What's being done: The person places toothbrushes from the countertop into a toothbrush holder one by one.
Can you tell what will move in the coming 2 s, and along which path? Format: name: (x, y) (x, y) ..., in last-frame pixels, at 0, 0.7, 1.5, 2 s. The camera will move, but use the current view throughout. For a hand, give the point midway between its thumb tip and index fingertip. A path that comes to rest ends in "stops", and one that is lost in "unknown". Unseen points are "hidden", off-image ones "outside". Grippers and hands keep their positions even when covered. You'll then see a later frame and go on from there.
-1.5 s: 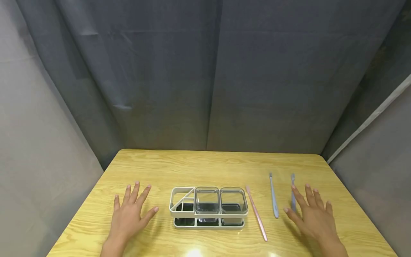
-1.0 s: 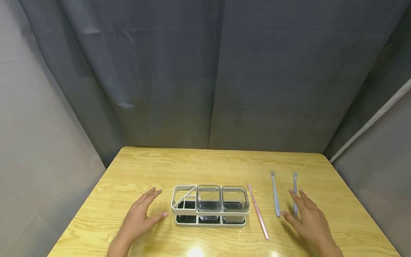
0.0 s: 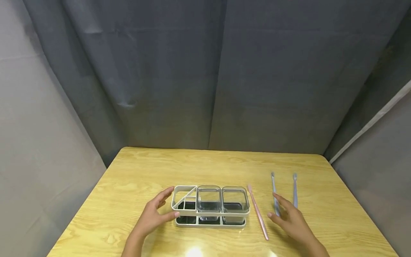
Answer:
right hand: (273, 201) (266, 197) (264, 203) (261, 204)

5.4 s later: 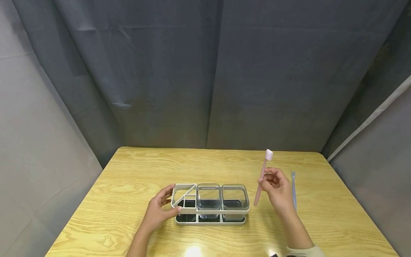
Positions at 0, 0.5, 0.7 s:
pink toothbrush: (261, 179) (257, 173) (250, 172)
right hand: (265, 175) (261, 169) (255, 169)

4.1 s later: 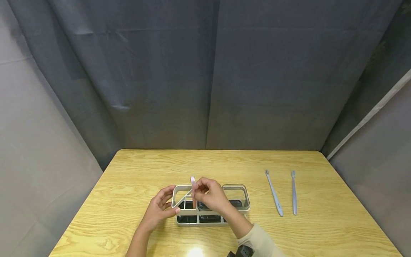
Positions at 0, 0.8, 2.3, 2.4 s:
right hand: (200, 192) (203, 192) (245, 186) (248, 185)

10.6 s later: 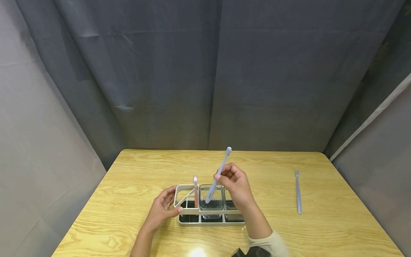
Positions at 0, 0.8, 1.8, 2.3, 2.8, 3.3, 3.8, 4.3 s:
light blue toothbrush: (218, 176) (205, 182) (197, 189) (195, 198) stops
right hand: (223, 174) (211, 180) (202, 186) (202, 193) (204, 195) (210, 191) (224, 195) (242, 190)

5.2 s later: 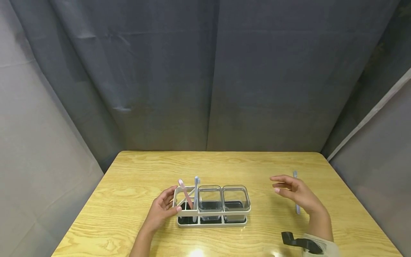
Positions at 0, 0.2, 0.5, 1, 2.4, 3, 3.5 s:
right hand: (277, 182) (283, 183) (290, 185) (296, 186) (300, 186) (297, 188) (296, 190)

